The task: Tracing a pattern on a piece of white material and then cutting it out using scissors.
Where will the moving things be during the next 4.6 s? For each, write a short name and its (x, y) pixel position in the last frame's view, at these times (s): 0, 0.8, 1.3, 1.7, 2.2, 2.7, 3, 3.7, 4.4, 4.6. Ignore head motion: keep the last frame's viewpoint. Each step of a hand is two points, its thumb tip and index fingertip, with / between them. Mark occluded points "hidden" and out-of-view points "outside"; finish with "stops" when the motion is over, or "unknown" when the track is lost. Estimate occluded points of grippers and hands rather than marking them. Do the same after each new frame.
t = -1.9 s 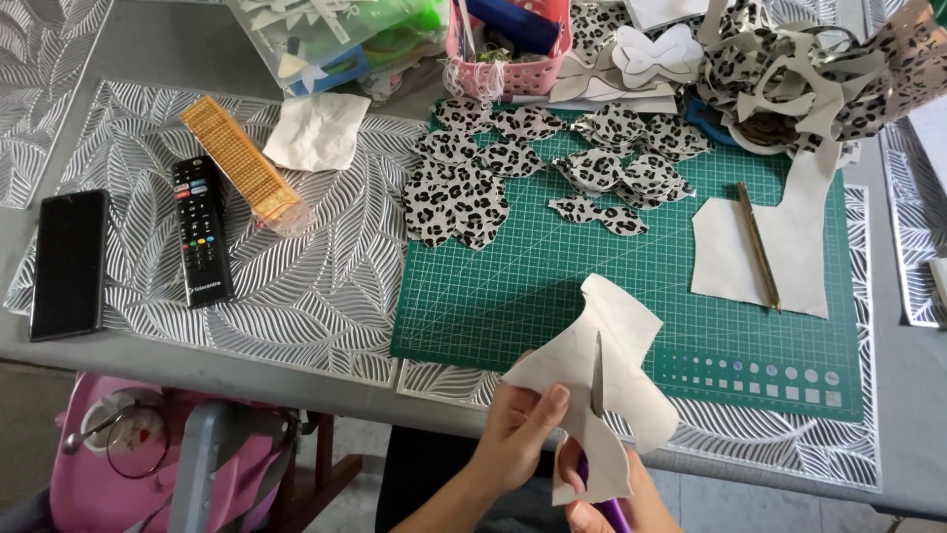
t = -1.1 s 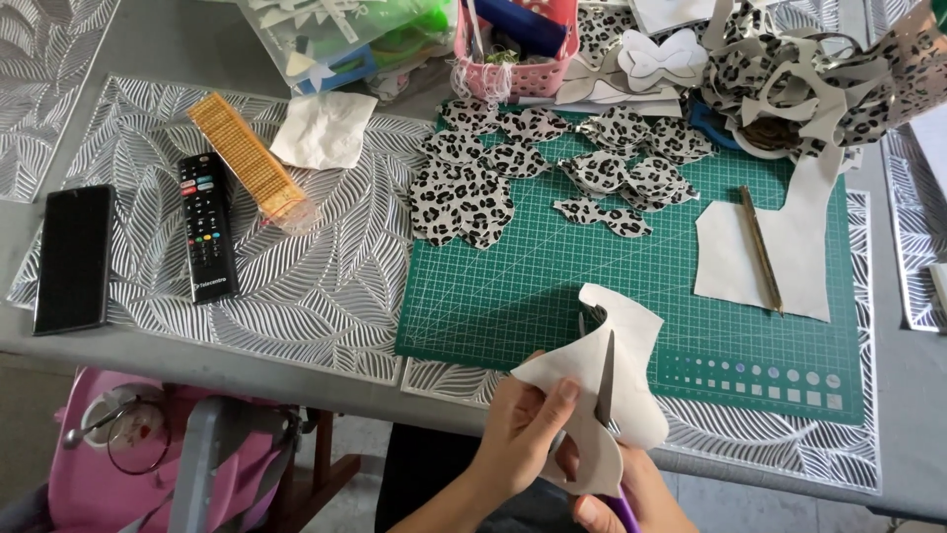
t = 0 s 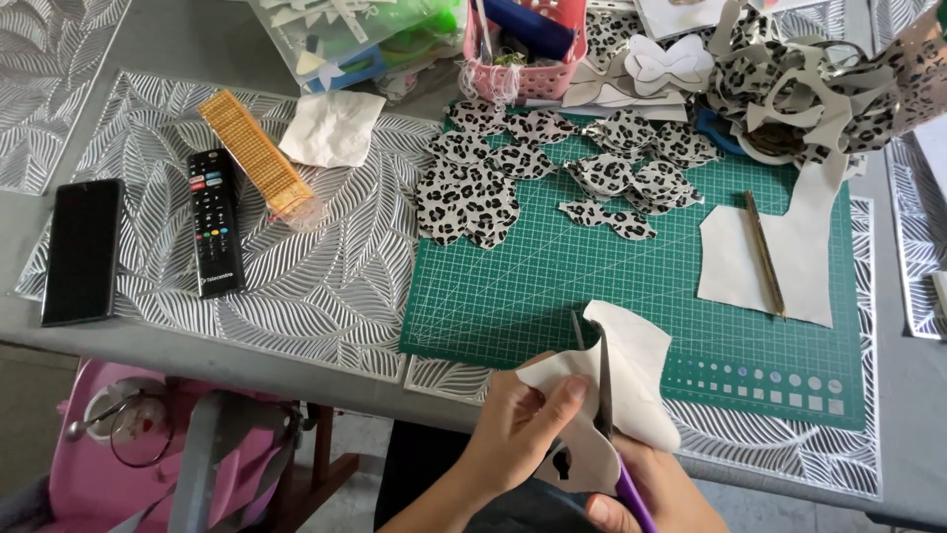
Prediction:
purple-handled scissors: (610, 444) (610, 464) (613, 455) (611, 453) (611, 452) (615, 456) (614, 450) (621, 459) (620, 449) (617, 447)
white material sheet with leopard-print back: (610, 385) (592, 385) (597, 394) (601, 392) (597, 399) (593, 402) (597, 403) (594, 409) (596, 401) (596, 400)
left hand: (586, 384)/(549, 429) (570, 381)/(593, 379) (593, 396)/(573, 430) (590, 395)/(569, 430) (588, 400)/(569, 436) (584, 407)/(600, 421) (592, 416)/(580, 445) (589, 418)/(599, 435) (583, 394)/(568, 429) (588, 395)/(565, 428)
right hand: (581, 492)/(550, 440) (592, 525)/(597, 520) (603, 510)/(592, 505) (599, 514)/(585, 500) (589, 522)/(610, 511) (602, 530)/(621, 519) (601, 530)/(602, 508) (602, 532)/(639, 513) (597, 519)/(638, 508) (591, 520)/(621, 509)

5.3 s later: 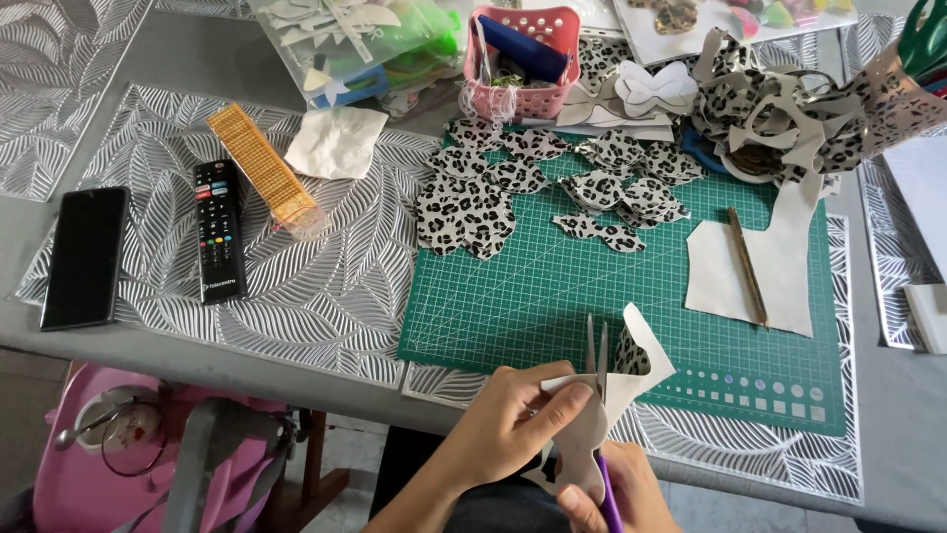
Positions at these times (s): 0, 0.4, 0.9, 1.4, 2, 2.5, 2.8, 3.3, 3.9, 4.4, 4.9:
purple-handled scissors: (599, 444) (604, 437) (614, 445) (619, 444) (640, 425) (623, 415) (627, 434) stops
white material sheet with leopard-print back: (601, 394) (603, 368) (600, 374) (601, 374) (574, 379) (584, 336) stops
left hand: (586, 395)/(574, 428) (569, 378)/(557, 394) (573, 399)/(553, 406) (580, 398)/(544, 406) (505, 341)/(537, 374) (600, 366)/(605, 354) (593, 372)/(596, 367) (589, 379)/(526, 388) (592, 385)/(523, 395) (593, 388)/(549, 399) (598, 384)/(611, 372)
right hand: (559, 491)/(580, 500) (577, 504)/(591, 497) (610, 525)/(613, 505) (603, 515)/(629, 500) (620, 497)/(632, 496) (580, 463)/(605, 466) (611, 509)/(617, 491) (610, 511)/(622, 486) (599, 508)/(620, 479) (600, 499)/(630, 483) (596, 505)/(604, 488)

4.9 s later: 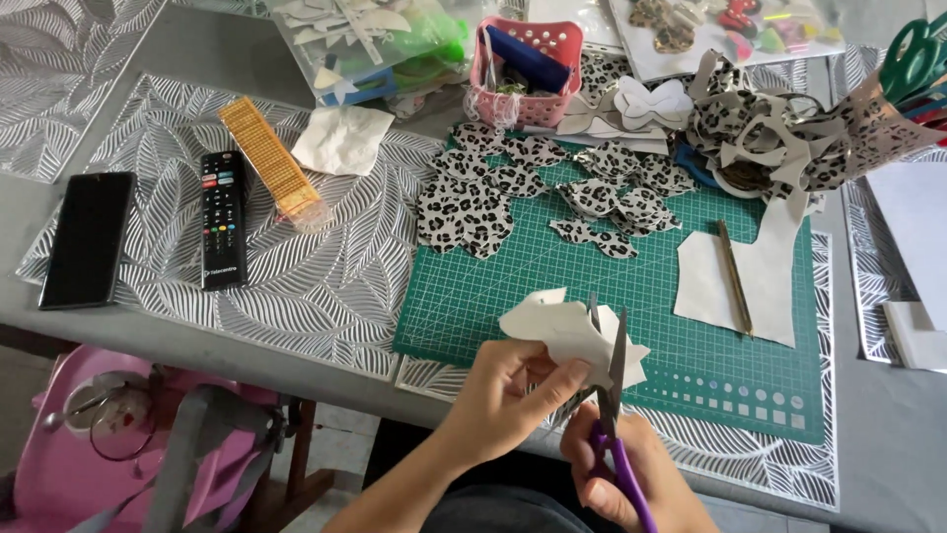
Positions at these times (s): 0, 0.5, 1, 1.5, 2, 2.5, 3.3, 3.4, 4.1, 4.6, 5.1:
white material sheet with leopard-print back: (577, 333) (574, 338) (577, 342) (572, 336) (572, 337) (577, 334) (582, 337) (584, 337) (591, 341) (592, 350) (595, 352)
left hand: (585, 376)/(598, 367) (584, 379)/(597, 382) (581, 375)/(593, 356) (583, 378)/(574, 303) (579, 380)/(573, 298) (582, 381)/(570, 290) (578, 390)/(563, 314) (577, 387)/(533, 357) (576, 399)/(569, 318) (575, 411)/(586, 317) (572, 419)/(591, 318)
right hand: (579, 489)/(588, 479) (581, 492)/(582, 475) (580, 499)/(593, 489) (588, 501)/(588, 476) (589, 498)/(598, 485) (589, 499)/(600, 488) (595, 503)/(619, 491) (596, 502)/(617, 490) (598, 508)/(615, 494) (603, 513)/(607, 489) (598, 513)/(619, 491)

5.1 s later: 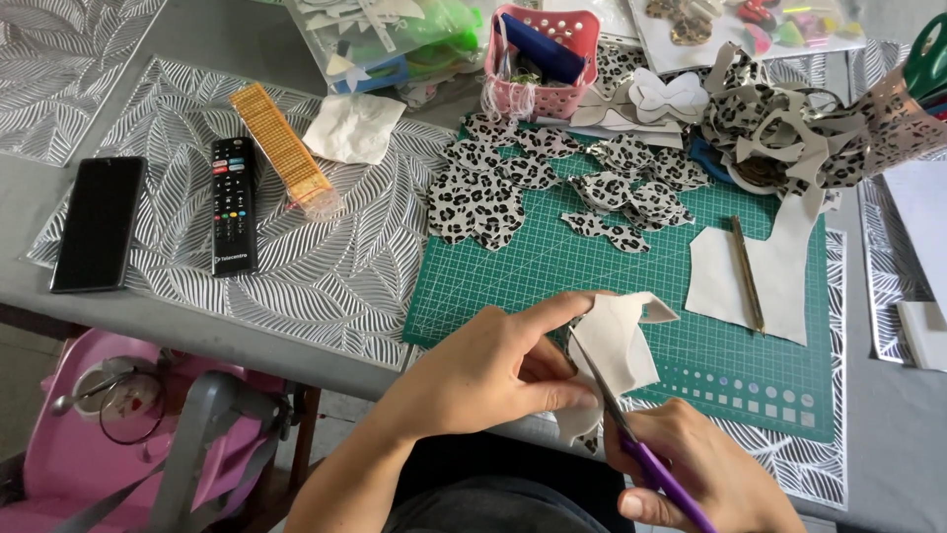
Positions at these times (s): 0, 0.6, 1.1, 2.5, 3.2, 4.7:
purple-handled scissors: (623, 431) (620, 427) (607, 428) (607, 417) stops
left hand: (590, 412)/(609, 311) (584, 404)/(597, 314) (578, 388)/(587, 279) (579, 369)/(590, 348) (580, 366)/(594, 351) (598, 358)/(589, 370)
right hand: (615, 506)/(633, 484) (608, 504)/(640, 488) (597, 495)/(607, 483) (579, 478)/(571, 440) (582, 474)/(565, 420) (584, 476)/(582, 457)

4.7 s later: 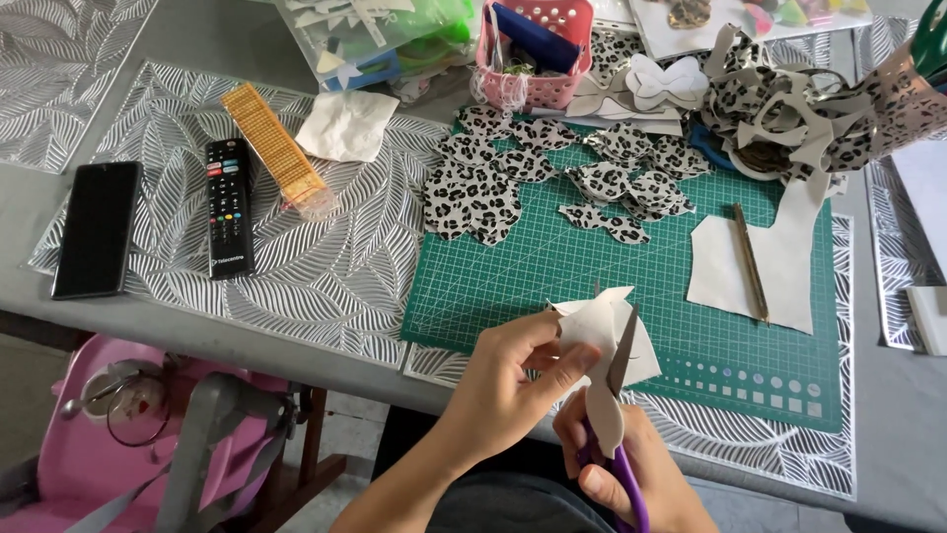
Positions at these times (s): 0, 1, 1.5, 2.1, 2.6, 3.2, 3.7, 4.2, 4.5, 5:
purple-handled scissors: (610, 415) (612, 413) (614, 415) (611, 413) (615, 415) (615, 417) (617, 416) (609, 411) (594, 407) (625, 398)
small bow-shaped leopard-print cutout: hidden hidden hidden hidden hidden hidden hidden (591, 383) (587, 378) (575, 356)
left hand: (593, 354)/(586, 366) (595, 362)/(595, 372) (593, 364)/(592, 375) (599, 368)/(599, 380) (592, 367)/(601, 372) (593, 375)/(593, 387) (591, 377)/(596, 379) (591, 361)/(597, 369) (586, 355)/(591, 367) (574, 337)/(584, 343)
right hand: (581, 474)/(581, 454) (595, 479)/(584, 474) (588, 479)/(586, 472) (593, 483)/(601, 479) (595, 485)/(611, 475) (592, 481)/(612, 470) (590, 480)/(618, 473) (579, 470)/(602, 467) (556, 453)/(575, 461) (575, 426)/(593, 442)

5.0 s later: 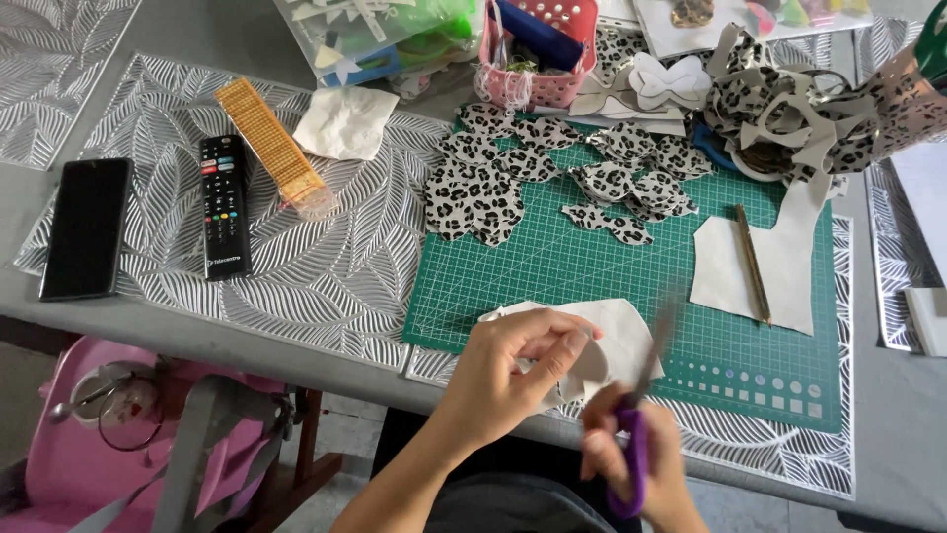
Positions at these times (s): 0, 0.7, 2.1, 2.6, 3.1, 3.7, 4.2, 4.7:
purple-handled scissors: (633, 403) (738, 315) (651, 393) (636, 394) (649, 487) (621, 439) (618, 438) (615, 432)
white material sheet with leopard-print back: (610, 338) (610, 338) (590, 366) (585, 371) (619, 351) (611, 340) stops
small bow-shaped leopard-print cutout: (586, 363) (618, 313) (622, 227) stops
left hand: (585, 343)/(593, 348) (592, 311)/(599, 281) (521, 312)/(525, 319) (571, 422)/(568, 415) (596, 396)/(597, 368) (598, 392)/(583, 371) (597, 396)/(565, 375) (596, 397)/(565, 378)
right hand: (584, 432)/(600, 448) (654, 328)/(687, 334) (604, 412)/(635, 413) (593, 412)/(624, 418) (617, 526)/(639, 523) (601, 508)/(602, 482) (592, 504)/(593, 478) (587, 498)/(603, 482)

